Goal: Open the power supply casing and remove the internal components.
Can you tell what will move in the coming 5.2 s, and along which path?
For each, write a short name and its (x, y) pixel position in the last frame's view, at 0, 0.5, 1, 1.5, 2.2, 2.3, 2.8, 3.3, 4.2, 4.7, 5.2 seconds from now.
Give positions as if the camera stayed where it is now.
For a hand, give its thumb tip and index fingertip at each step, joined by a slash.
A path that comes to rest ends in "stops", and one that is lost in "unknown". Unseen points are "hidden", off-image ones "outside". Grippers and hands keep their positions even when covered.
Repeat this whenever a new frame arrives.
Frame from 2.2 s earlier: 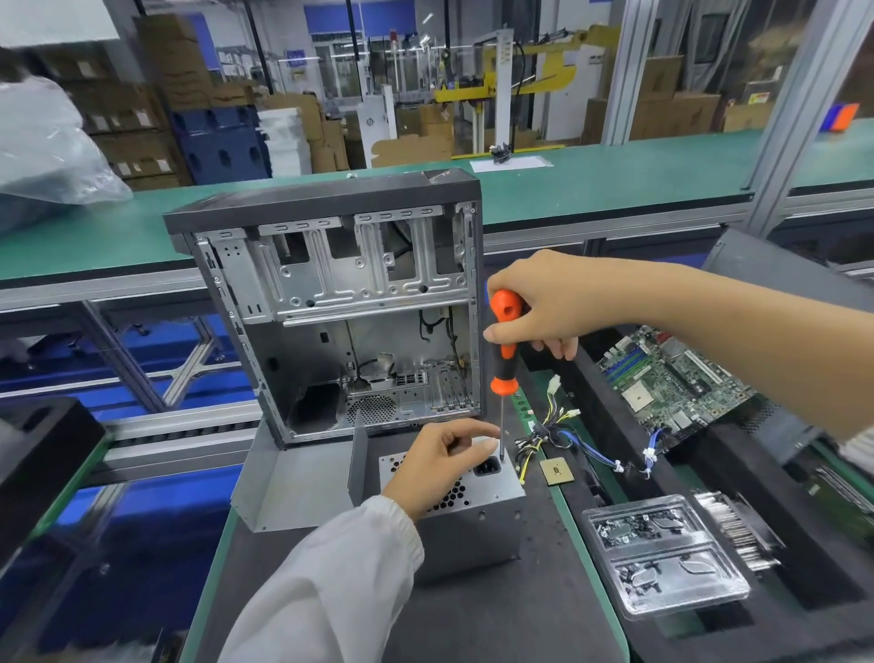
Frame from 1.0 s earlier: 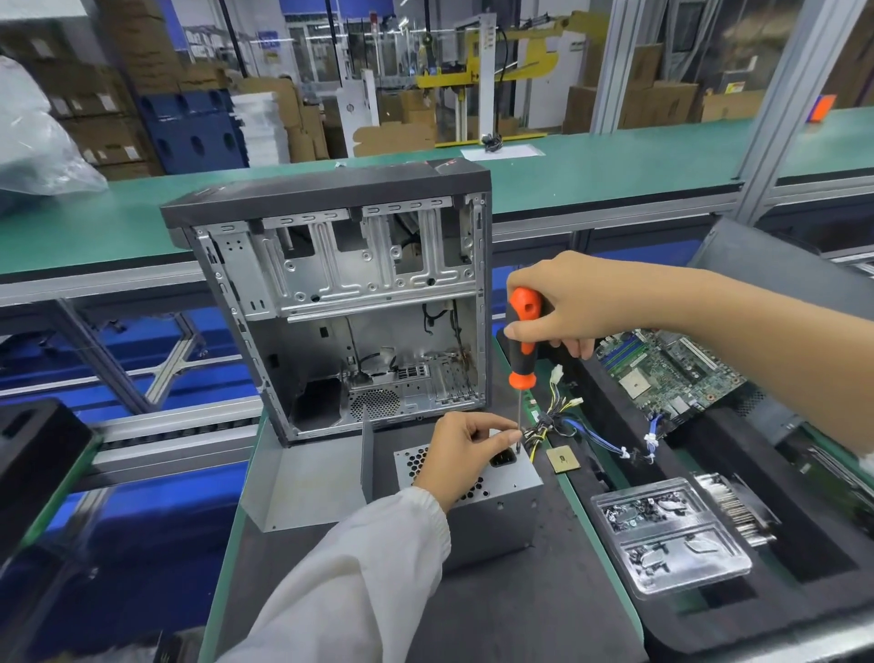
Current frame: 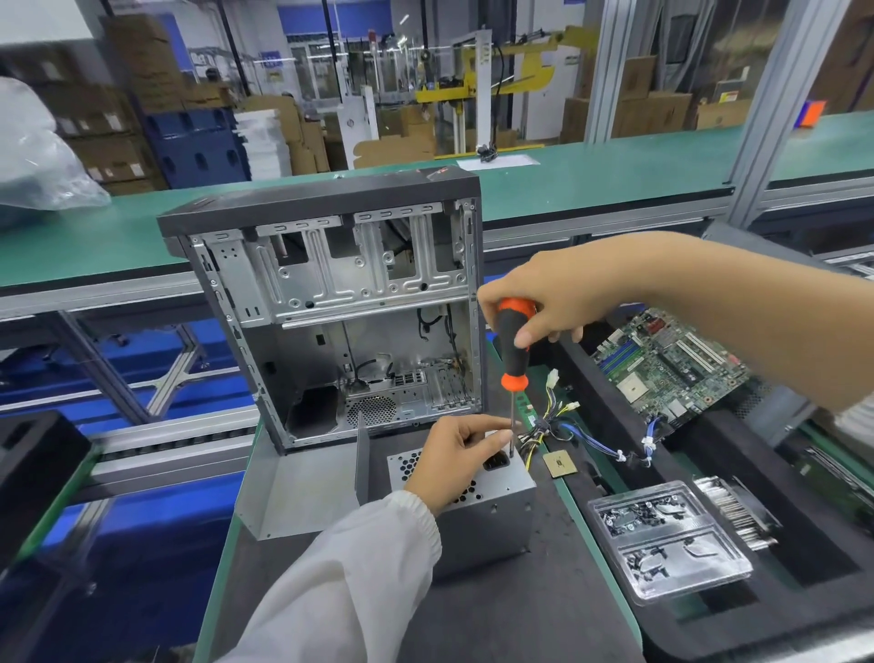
left hand: (506, 426)/(516, 421) (515, 424)/(517, 425) (519, 416)/(527, 426) (529, 414)/(527, 431) (530, 397)/(534, 410) (530, 396)/(534, 408) (534, 392)/(535, 406) (532, 396)/(511, 415) (535, 402)/(529, 399) (515, 449)/(508, 449) (515, 443)/(505, 449)
right hand: (514, 336)/(498, 325) (469, 332)/(529, 327) (471, 335)/(533, 319) (513, 350)/(511, 334) (487, 341)/(555, 321) (523, 349)/(504, 332) (510, 369)/(481, 323) (479, 353)/(539, 327) (513, 351)/(512, 338) (522, 322)/(520, 311) (524, 338)/(523, 324)

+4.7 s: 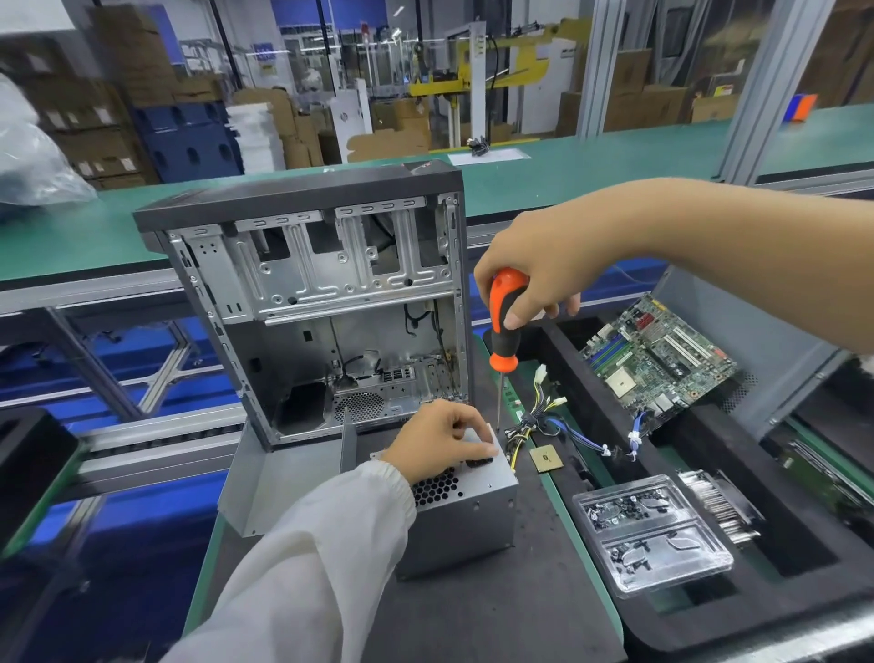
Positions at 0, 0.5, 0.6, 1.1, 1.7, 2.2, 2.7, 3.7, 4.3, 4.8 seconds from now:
orange and black screwdriver: (504, 344) (508, 359) (509, 359) (500, 346) (420, 407) (409, 428) (410, 432) (503, 414) (512, 447) (523, 517)
metal power supply unit: (455, 503) (455, 503) (455, 503) (455, 503) (455, 503) (455, 503) (455, 503) (456, 492) (448, 495) (441, 522)
left hand: (498, 445)/(490, 445) (498, 439)/(488, 445) (498, 439)/(489, 444) (465, 409)/(460, 419) (287, 485)/(304, 482) (243, 593)/(261, 559) (323, 628)/(309, 565) (396, 458)/(397, 480) (411, 492)/(421, 493) (417, 575)/(409, 523)
right hand: (501, 318)/(499, 306) (502, 334)/(502, 320) (502, 334)/(503, 320) (491, 321)/(499, 307) (435, 408)/(429, 410) (425, 434)/(415, 437) (422, 432)/(414, 440) (486, 443)/(494, 431) (486, 467)/(492, 466) (496, 546)/(499, 523)

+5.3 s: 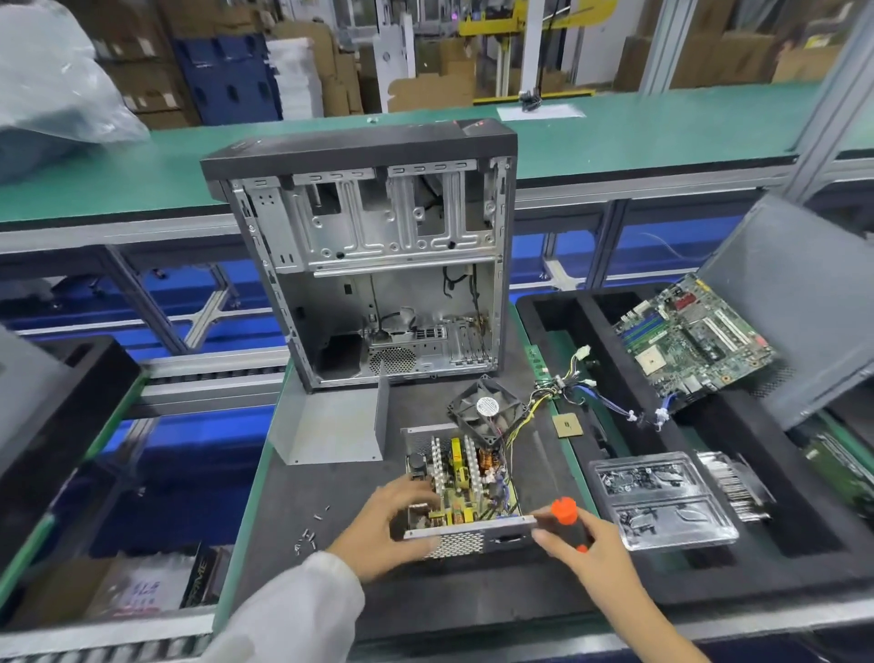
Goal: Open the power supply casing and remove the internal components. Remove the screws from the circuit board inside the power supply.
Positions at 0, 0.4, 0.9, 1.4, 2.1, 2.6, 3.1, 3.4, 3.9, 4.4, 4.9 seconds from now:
orange and black screwdriver: (568, 518) (560, 495) (528, 493) (532, 497) (563, 443) (444, 368) (394, 370) (451, 416) (524, 441) (539, 442) (488, 367)
black cooling fan: (486, 409) (495, 406) (494, 403) (493, 403) (483, 395) (382, 368) (315, 389) (350, 414) (344, 424) stops
left hand: (436, 539)/(443, 504) (517, 429)/(454, 378) (506, 430)/(451, 386) (503, 434)/(454, 385) (495, 427)/(453, 376) (401, 417)/(357, 343) (305, 412)/(306, 389) (334, 433)/(338, 410) (398, 424)/(391, 445) (449, 467)/(425, 475) (389, 479)/(394, 445)
right hand: (534, 538)/(533, 524) (532, 513)/(536, 509) (504, 514)/(509, 502) (504, 511)/(518, 510) (542, 456)/(537, 439) (402, 375)/(413, 374) (369, 383)/(373, 377) (423, 422)/(420, 426) (504, 449)/(501, 443) (529, 452)/(521, 436) (490, 373)/(505, 349)

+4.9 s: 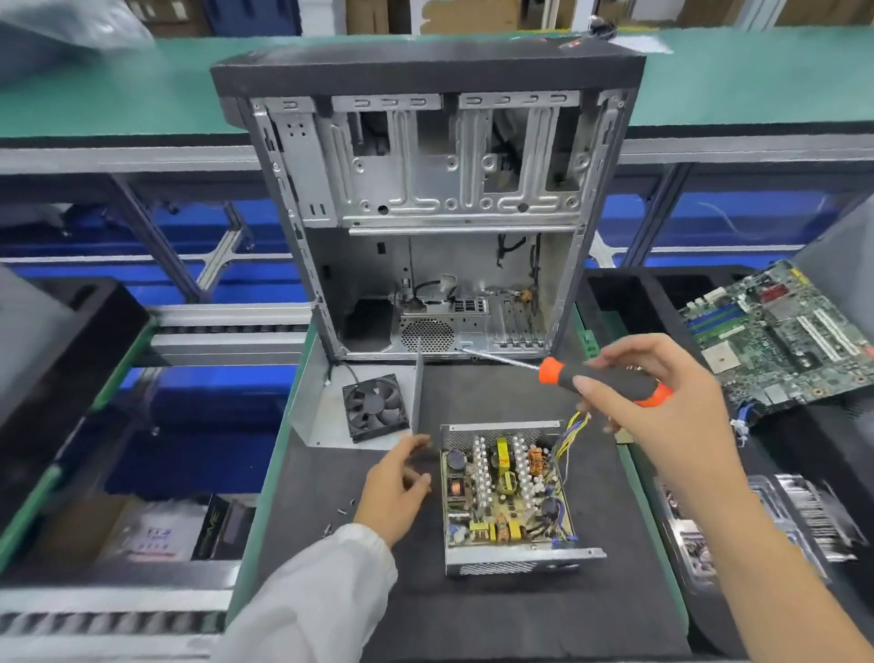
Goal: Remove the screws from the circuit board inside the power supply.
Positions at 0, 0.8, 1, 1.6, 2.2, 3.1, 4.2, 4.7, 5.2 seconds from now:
orange and black screwdriver: (576, 377) (447, 395) (447, 405) (449, 409) (446, 410) (443, 406) (454, 407) (446, 408) (455, 410)
left hand: (423, 477)/(430, 438) (444, 482)/(441, 434) (442, 481)/(441, 434) (442, 479)/(442, 434) (442, 479)/(441, 434) (442, 478)/(441, 433) (442, 479)/(442, 435) (442, 478)/(441, 433) (443, 471)/(445, 435)
right hand: (578, 385)/(604, 358) (431, 381)/(454, 364) (430, 395)/(452, 379) (431, 400)/(455, 383) (428, 403)/(452, 386) (417, 381)/(459, 380) (440, 398)/(459, 390) (414, 379)/(476, 388) (474, 405)/(448, 399)

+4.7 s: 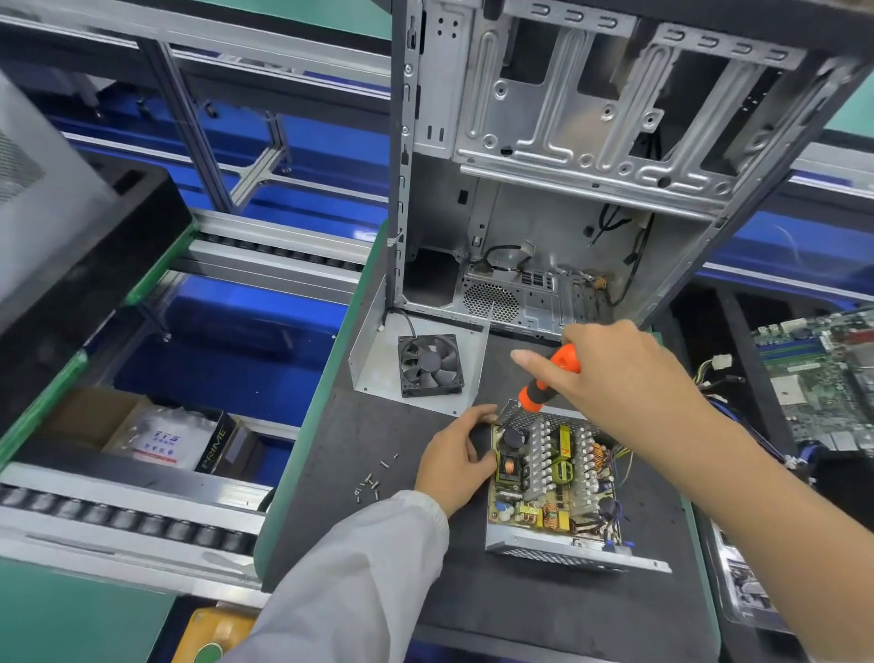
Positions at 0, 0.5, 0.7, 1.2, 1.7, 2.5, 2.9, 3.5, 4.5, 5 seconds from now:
orange and black screwdriver: (544, 385) (545, 389) (532, 400) (545, 392) (535, 370) (527, 395) (530, 398) (532, 393) (531, 399) (541, 380)
left hand: (491, 452)/(498, 406) (495, 446)/(502, 409) (504, 423)/(517, 382) (541, 409)/(550, 378) (553, 413)/(543, 390) (537, 415)/(546, 384) (538, 416)/(534, 387) (549, 417)/(548, 386) (539, 418)/(542, 392) (540, 416)/(541, 401)
right hand: (515, 348)/(581, 371) (568, 388)/(540, 376) (568, 387)/(507, 376) (515, 354)/(571, 359) (506, 381)/(550, 355) (513, 373)/(528, 357) (500, 383)/(546, 370) (514, 363)/(553, 358) (505, 386)/(561, 372) (516, 405)/(555, 356)

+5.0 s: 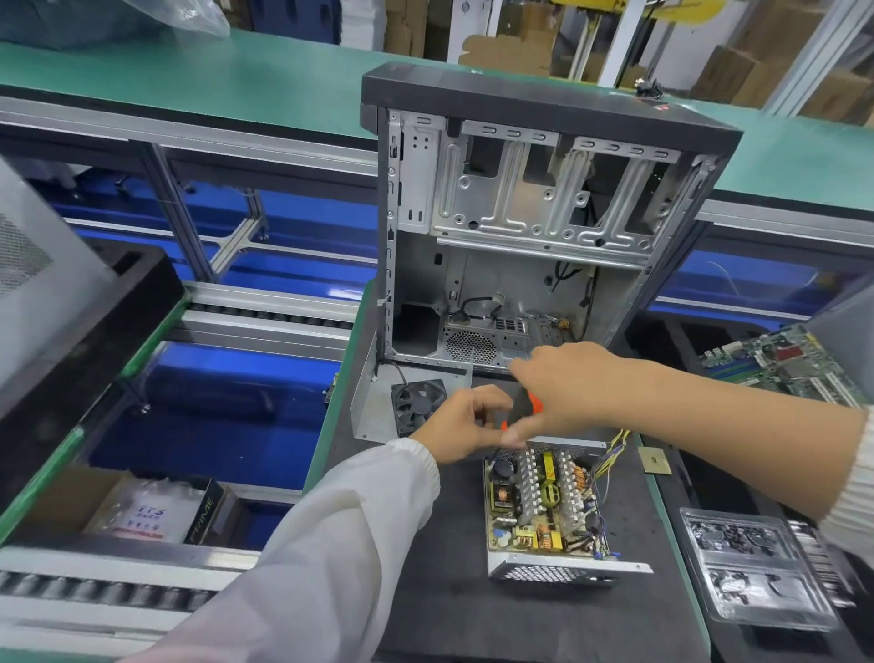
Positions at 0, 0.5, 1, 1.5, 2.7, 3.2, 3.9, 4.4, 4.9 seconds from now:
orange and black screwdriver: (522, 410) (519, 416) (565, 416) (576, 428) (577, 437) (579, 439) (547, 454) (559, 460) (551, 487)
left hand: (524, 442)/(523, 427) (498, 432)/(506, 412) (482, 459)/(488, 451) (463, 460)/(479, 453) (464, 463)/(486, 448) (461, 464)/(487, 448) (460, 473)/(461, 470) (476, 510)/(475, 518) (490, 545)/(491, 535)
right hand: (503, 433)/(531, 389) (510, 410)/(527, 392) (558, 407)/(588, 391) (569, 418)/(601, 404) (569, 427)/(605, 412) (570, 427)/(605, 416) (536, 460)/(542, 443) (556, 437)/(567, 436) (537, 487)/(541, 467)

